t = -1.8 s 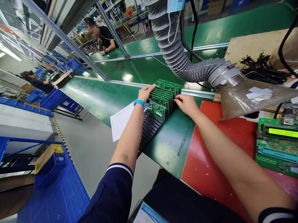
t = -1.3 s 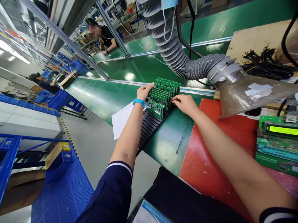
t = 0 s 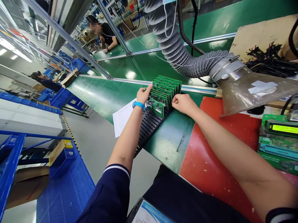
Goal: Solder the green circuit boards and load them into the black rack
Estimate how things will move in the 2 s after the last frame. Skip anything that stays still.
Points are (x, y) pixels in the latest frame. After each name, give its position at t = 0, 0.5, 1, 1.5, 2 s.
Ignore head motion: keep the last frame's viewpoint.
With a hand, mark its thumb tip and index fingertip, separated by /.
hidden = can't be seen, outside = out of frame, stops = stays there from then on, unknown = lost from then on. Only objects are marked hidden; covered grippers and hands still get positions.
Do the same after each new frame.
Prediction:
left hand: (152, 84)/(148, 92) (150, 85)/(150, 90) (150, 84)/(149, 90) (150, 84)/(149, 94) (143, 95)/(146, 99)
right hand: (174, 104)/(173, 104) (169, 102)/(170, 104) (168, 105)/(167, 107) (170, 105)/(169, 106) (171, 106)/(171, 107)

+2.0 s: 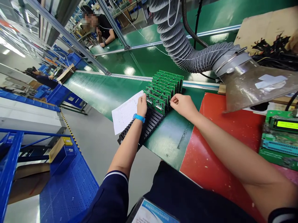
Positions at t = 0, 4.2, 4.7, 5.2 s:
green circuit board panel: (155, 102) (148, 88) stops

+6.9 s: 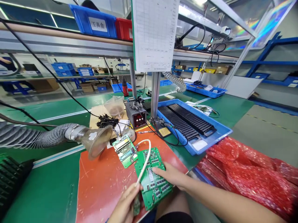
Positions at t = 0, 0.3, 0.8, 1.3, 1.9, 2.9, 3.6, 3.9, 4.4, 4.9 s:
test probe with white wrapped cable: (138, 186) (136, 193) (151, 184) (148, 176) (167, 146) (163, 149) (164, 152) stops
green circuit board panel: (153, 175) (146, 183) (155, 176) (143, 182) (151, 179) (145, 179) stops
stack of green circuit boards: (151, 179) (146, 187) (156, 181) (145, 184) (152, 182) (146, 182) stops
left hand: (140, 185)/(141, 190) (134, 193)/(137, 200) (142, 184)/(147, 192) (140, 183)/(145, 182) (143, 163)/(140, 155) (161, 213)/(156, 191) (163, 215)/(158, 191) (163, 214)/(157, 190) (154, 213)/(153, 204) (155, 214)/(155, 205)
right hand: (152, 169)/(151, 168) (146, 179)/(147, 178) (154, 174)/(156, 171) unknown

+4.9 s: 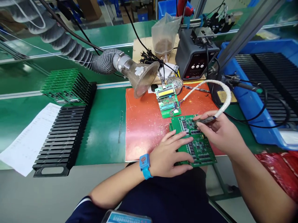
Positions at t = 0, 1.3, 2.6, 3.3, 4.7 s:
test probe with white wrapped cable: (211, 119) (225, 120) (221, 144) stops
left hand: (191, 168)/(191, 161) (192, 166)/(192, 161) (194, 168)/(193, 161) (187, 143)/(188, 138) (187, 146)/(172, 116)
right hand: (197, 123)/(201, 119) (207, 127)/(209, 119) (206, 146)/(206, 143) stops

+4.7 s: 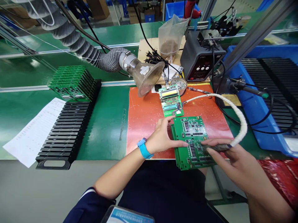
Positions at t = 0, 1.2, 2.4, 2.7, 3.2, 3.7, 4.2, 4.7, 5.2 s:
test probe with white wrapped cable: (224, 147) (222, 116) (214, 123) (214, 123) (214, 122) (214, 122) (214, 123) stops
green circuit board panel: (194, 141) (147, 130) stops
left hand: (189, 146)/(176, 116) (145, 131)/(138, 121) (197, 173)/(194, 161) (190, 166)/(194, 162) (194, 167)/(193, 164) (179, 148)/(184, 146) (190, 142)/(190, 138) (191, 142)/(190, 138) (195, 161)/(193, 153)
right hand: (211, 150)/(209, 144) (208, 121)/(212, 111) (201, 126)/(203, 121) (202, 127)/(204, 121) (201, 127)/(202, 122) (201, 127)/(202, 122) (201, 127)/(202, 122) (201, 127)/(205, 124) (202, 127)/(205, 123)

